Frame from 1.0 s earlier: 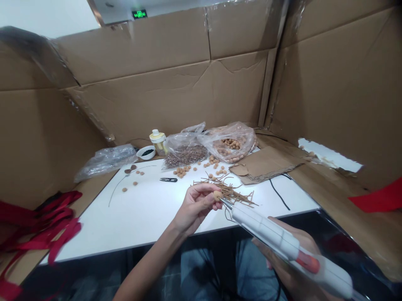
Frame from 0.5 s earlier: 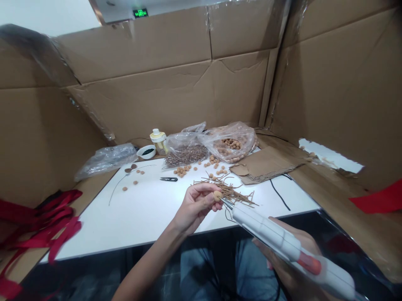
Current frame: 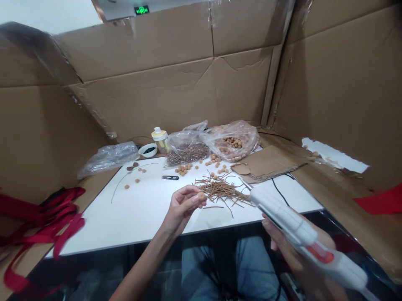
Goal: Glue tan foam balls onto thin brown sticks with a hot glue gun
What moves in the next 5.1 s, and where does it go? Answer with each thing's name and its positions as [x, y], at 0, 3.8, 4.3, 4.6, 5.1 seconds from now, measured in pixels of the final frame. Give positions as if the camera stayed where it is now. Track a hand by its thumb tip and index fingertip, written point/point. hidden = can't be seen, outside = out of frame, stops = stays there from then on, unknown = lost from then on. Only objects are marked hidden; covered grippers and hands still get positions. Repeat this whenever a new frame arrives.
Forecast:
white hot glue gun: [303, 237] hidden [328, 248] [292, 187] [245, 183]
tan foam ball: [202, 196] [226, 198] [218, 195] [205, 197] [184, 196]
left hand: [201, 197]/[200, 193] [230, 199]/[231, 193] [222, 195]/[222, 190] [208, 199]/[207, 194] [186, 197]/[186, 191]

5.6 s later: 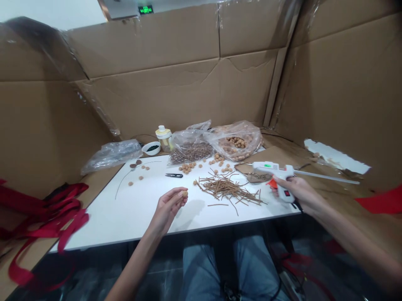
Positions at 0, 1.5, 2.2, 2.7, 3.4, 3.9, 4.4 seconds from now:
white hot glue gun: [279, 176] [290, 172] stops
tan foam ball: [185, 194] [189, 191] [194, 184] [197, 179] [206, 189] [211, 192] [216, 194]
thin brown stick: hidden [206, 187] [213, 171] [205, 174] [213, 189] [219, 191] [225, 195]
left hand: [186, 194]/[186, 190] [192, 191]/[193, 190] [196, 184]/[197, 183] [197, 179]/[199, 176] [206, 189]/[207, 184] [214, 193]/[214, 186] [221, 201]/[218, 189]
right hand: [269, 180]/[275, 184] [207, 191]/[210, 190] [210, 165]/[210, 168] [206, 174]/[207, 178] [218, 195]/[211, 196] [225, 198]/[219, 200] [231, 201]/[224, 207]

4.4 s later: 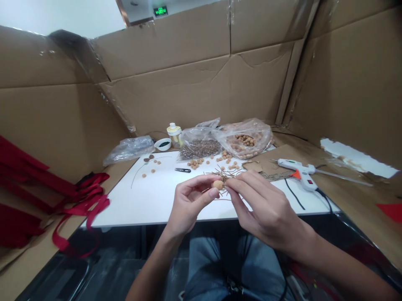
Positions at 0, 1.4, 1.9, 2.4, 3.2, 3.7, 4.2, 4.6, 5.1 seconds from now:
tan foam ball: [217, 185] [204, 188] hidden hidden hidden [196, 180] [206, 176] [213, 167] [215, 166]
thin brown stick: [225, 186] [225, 207] [217, 198] [218, 179] [219, 168] [221, 168] [215, 171] [223, 167] [227, 167]
left hand: [221, 191]/[220, 180] [207, 186]/[210, 195] [201, 176]/[205, 186] [209, 171]/[209, 175] [199, 167]/[203, 170] [200, 183]/[200, 179] [210, 180]/[212, 172] [215, 175]/[220, 159] [216, 175]/[214, 163]

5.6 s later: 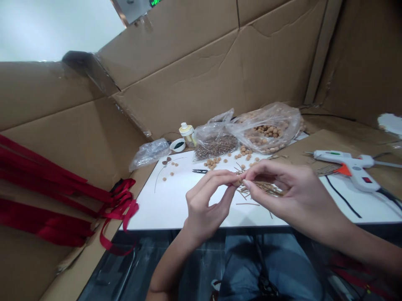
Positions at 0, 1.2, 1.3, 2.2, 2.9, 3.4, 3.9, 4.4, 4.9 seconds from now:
tan foam ball: [238, 181] [241, 182] [241, 182] [238, 182] [234, 189] [248, 176] hidden hidden hidden
thin brown stick: [254, 183] [254, 181] [254, 181] [253, 182] [249, 188] [262, 179] hidden hidden hidden
left hand: [236, 189]/[243, 181] [238, 190]/[247, 183] [237, 190]/[247, 182] [242, 187]/[243, 180] [244, 191]/[230, 184] [249, 197]/[231, 164] [223, 181]/[222, 164] [219, 180]/[222, 176] [207, 176]/[210, 167]
right hand: [248, 185]/[246, 187] [244, 181]/[243, 187] [244, 183]/[244, 188] [245, 184]/[243, 187] [245, 190]/[243, 183] [262, 184]/[265, 186] [357, 154]/[354, 155] [263, 196]/[263, 199] [250, 184]/[251, 190]

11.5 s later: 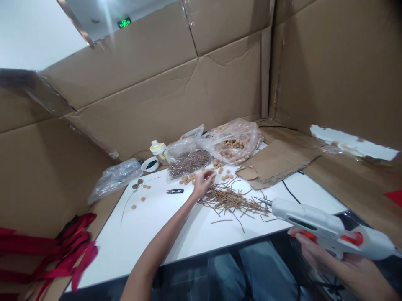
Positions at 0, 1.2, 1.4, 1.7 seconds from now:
white hot glue gun: [330, 232] [280, 179] [281, 182] [286, 190]
tan foam ball: [213, 171] [229, 198] [229, 199] [220, 203]
left hand: [217, 173]/[215, 174] [230, 202]/[226, 194] [230, 205]/[227, 196] [218, 206]/[219, 198]
right hand: [302, 243]/[300, 252] [236, 197]/[248, 182] [234, 198]/[247, 184] [263, 203]/[253, 193]

